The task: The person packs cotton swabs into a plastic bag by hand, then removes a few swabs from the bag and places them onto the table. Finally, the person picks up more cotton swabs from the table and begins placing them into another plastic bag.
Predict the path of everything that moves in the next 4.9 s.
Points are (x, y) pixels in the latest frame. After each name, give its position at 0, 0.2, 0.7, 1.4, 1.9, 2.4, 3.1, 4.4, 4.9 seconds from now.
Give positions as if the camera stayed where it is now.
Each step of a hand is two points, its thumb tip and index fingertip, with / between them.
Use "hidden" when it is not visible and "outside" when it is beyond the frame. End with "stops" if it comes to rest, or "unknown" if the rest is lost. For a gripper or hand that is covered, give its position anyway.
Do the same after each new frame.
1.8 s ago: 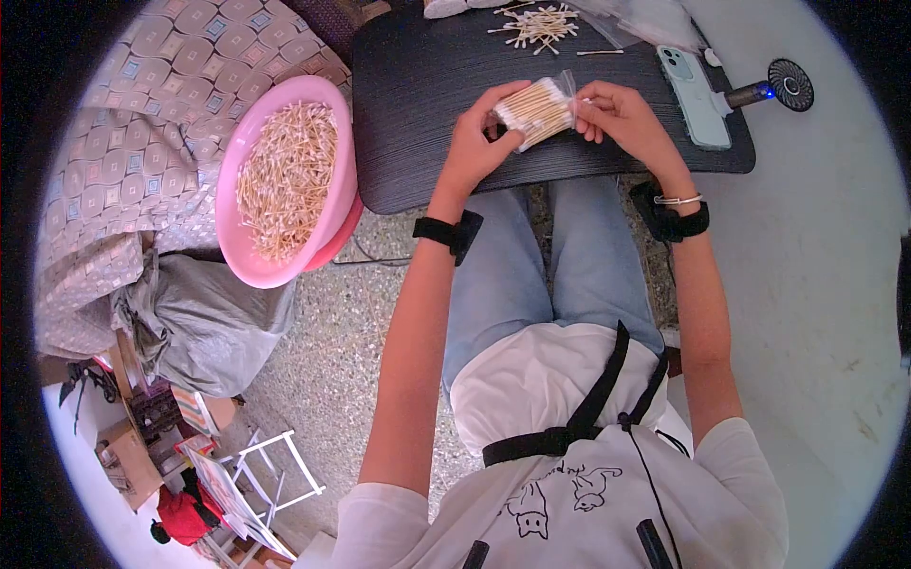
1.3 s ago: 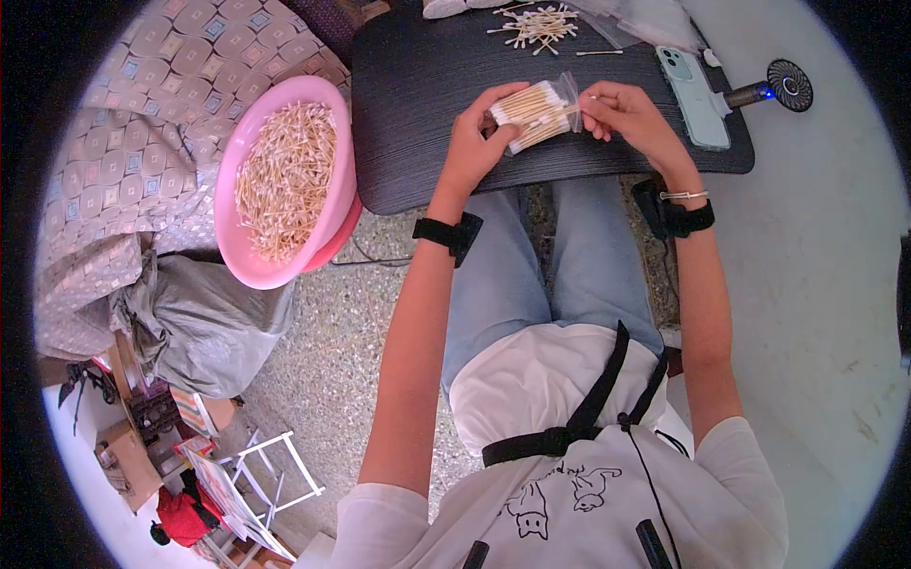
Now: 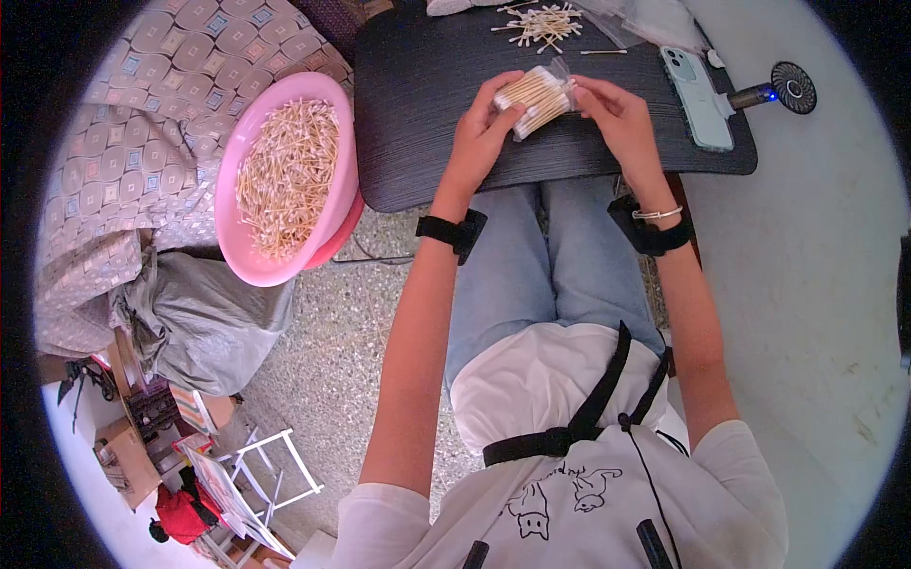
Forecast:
clear plastic bag of cotton swabs: (535, 100) (531, 99) (532, 96) (523, 113) (518, 118) (518, 123) (514, 125) stops
left hand: (523, 106)/(524, 78) (520, 106)/(520, 78) (522, 107)/(518, 76) (519, 136)/(517, 93) (509, 101)/(516, 96) (500, 99)/(512, 105) (505, 95)/(516, 97) (488, 92)/(508, 100) (503, 96)/(514, 99)
right hand: (577, 90)/(571, 79) (565, 102)/(562, 89) (564, 102)/(569, 76) (526, 105)/(521, 82) (526, 103)/(517, 87) (524, 105)/(514, 93) (530, 92)/(517, 84) (530, 110)/(524, 85) (533, 103)/(531, 87)

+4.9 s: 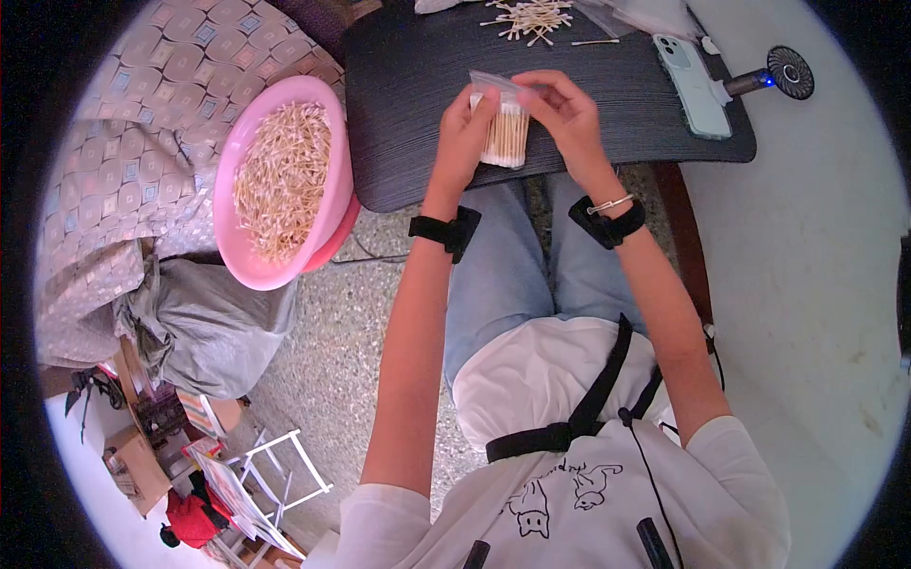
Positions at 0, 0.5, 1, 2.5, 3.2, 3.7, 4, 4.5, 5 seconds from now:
clear plastic bag of cotton swabs: (501, 125) (506, 123) (512, 97) (515, 105) (513, 107) (527, 101) stops
left hand: (491, 90)/(503, 93) (500, 93)/(507, 95) (516, 108)/(500, 71) (513, 106)/(511, 82) (509, 101)/(513, 82) (511, 136)/(519, 76) (516, 139)/(524, 80) (520, 137)/(522, 79) (517, 129)/(517, 80)
right hand: (521, 96)/(519, 80) (538, 83)/(539, 75) (567, 76)/(565, 73) (548, 108)/(548, 100) (540, 104)/(544, 98) (552, 94)/(553, 88) (557, 93)/(555, 92) (571, 79)/(557, 87) (574, 84)/(557, 82)

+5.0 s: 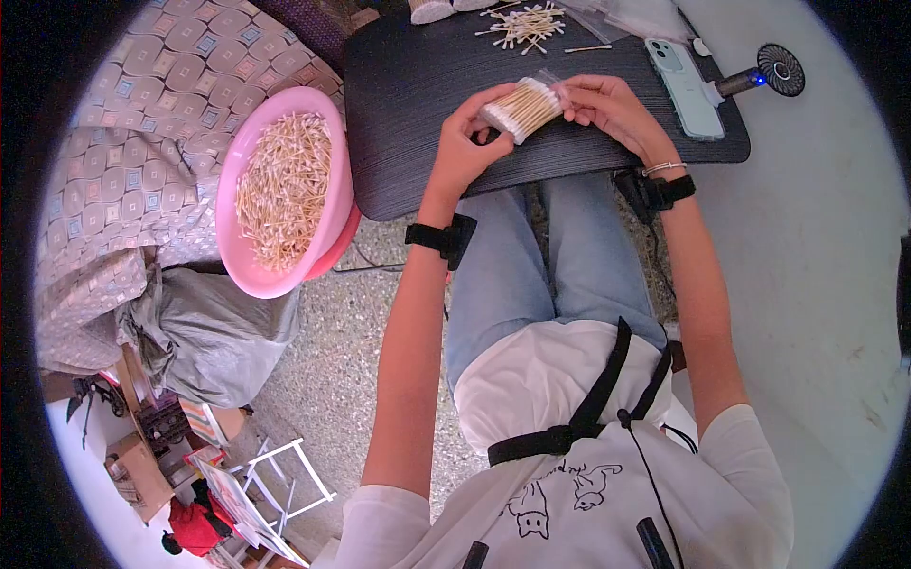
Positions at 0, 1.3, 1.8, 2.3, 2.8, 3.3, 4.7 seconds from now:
right hand: (567, 91)/(551, 89) (569, 85)/(559, 94) (561, 89)/(555, 100) (558, 98)/(553, 92) (542, 108)/(549, 99) (556, 108)/(551, 104) (557, 113)/(553, 106)

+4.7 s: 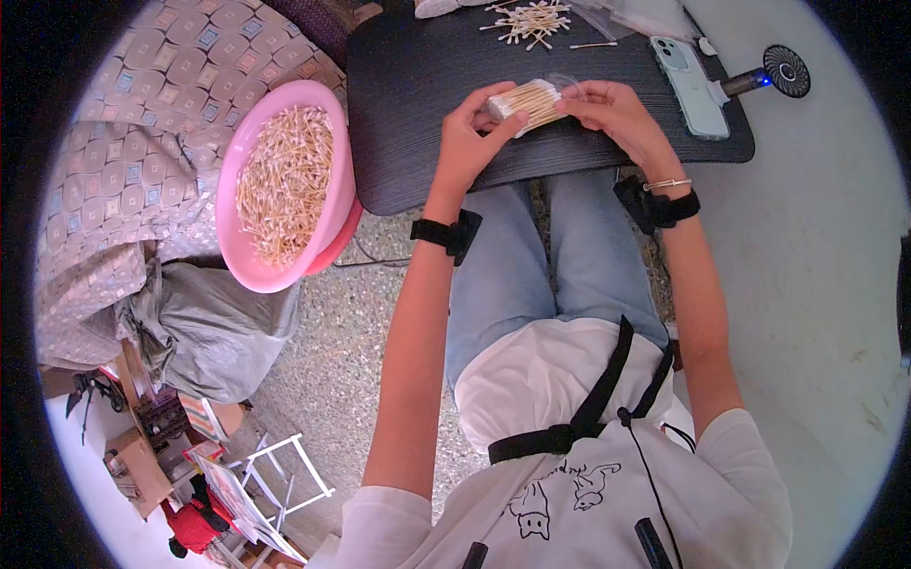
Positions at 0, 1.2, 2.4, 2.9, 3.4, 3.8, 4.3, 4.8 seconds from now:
clear plastic bag of cotton swabs: (530, 105) (531, 106) (529, 87) (528, 86) (530, 84) (531, 84) (529, 89) (527, 91)
left hand: (525, 117)/(514, 88) (499, 118)/(515, 87) (509, 109)/(500, 92) (498, 100)/(492, 95) (508, 104)/(496, 93) (512, 105)/(500, 94) (517, 109)/(503, 99) (509, 106)/(498, 99)
right hand: (562, 108)/(558, 101) (566, 92)/(563, 104) (563, 94)/(558, 91) (564, 94)/(558, 91) (563, 99)/(558, 88) (565, 101)/(562, 89) (585, 85)/(564, 90) (572, 96)/(560, 98)

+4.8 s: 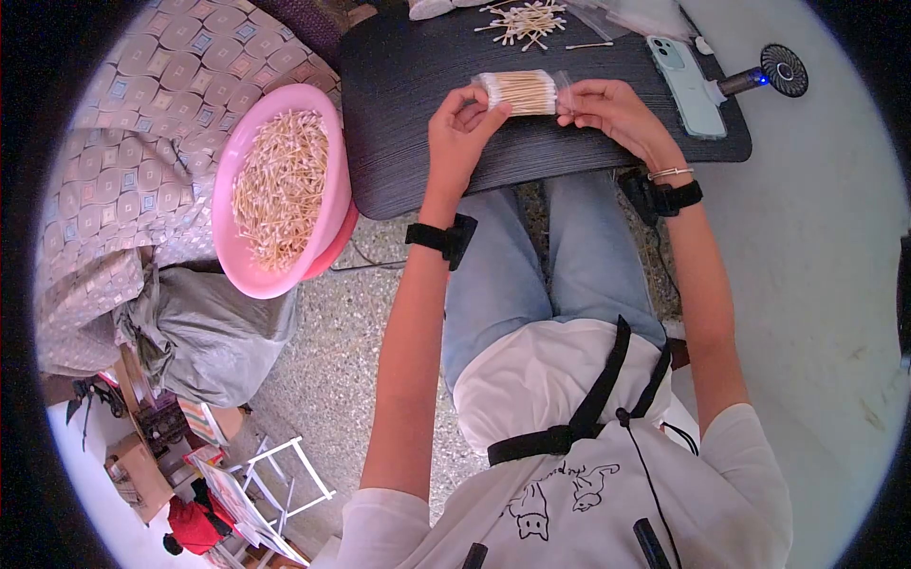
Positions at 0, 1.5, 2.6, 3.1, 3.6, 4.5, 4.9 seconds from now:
left hand: (505, 109)/(493, 101) (500, 103)/(486, 71) (492, 96)/(488, 72) (485, 94)/(483, 72) (492, 96)/(486, 76) (505, 110)/(482, 71) (503, 109)/(483, 77)

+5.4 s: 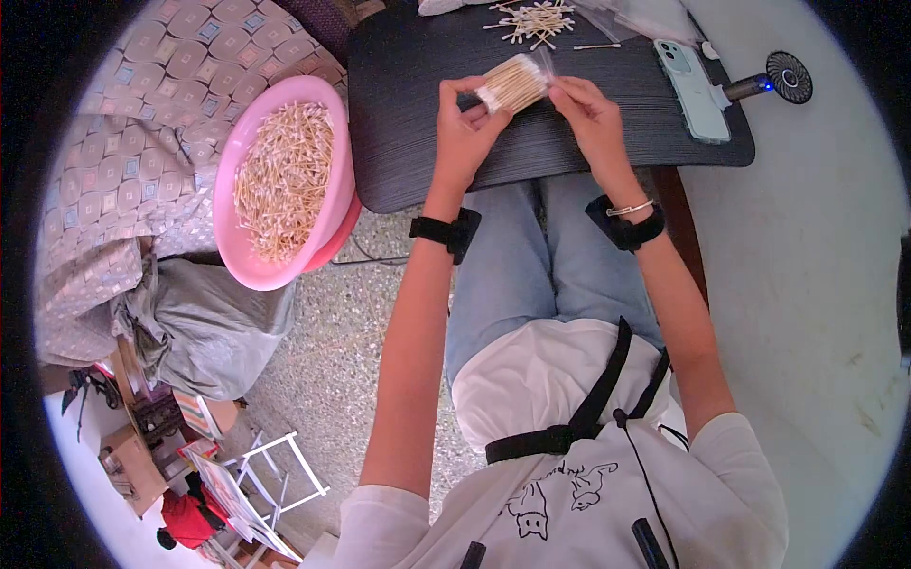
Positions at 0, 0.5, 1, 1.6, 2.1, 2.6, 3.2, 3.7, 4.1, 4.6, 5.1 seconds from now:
left hand: (511, 110)/(483, 83) (502, 98)/(479, 85) (505, 99)/(488, 86) (499, 93)/(490, 84) (501, 93)/(492, 84) (497, 91)/(490, 85) (501, 93)/(489, 84) (500, 93)/(489, 85) (500, 94)/(489, 86) (499, 92)/(493, 84) (492, 89)/(491, 87)
right hand: (552, 93)/(548, 78) (557, 86)/(550, 83) (562, 93)/(556, 87) (565, 93)/(557, 97) (567, 91)/(560, 98) (572, 83)/(568, 92) (559, 88)/(552, 96) (565, 96)/(559, 86) (565, 97)/(559, 90) (565, 95)/(562, 101) (559, 90)/(557, 99)

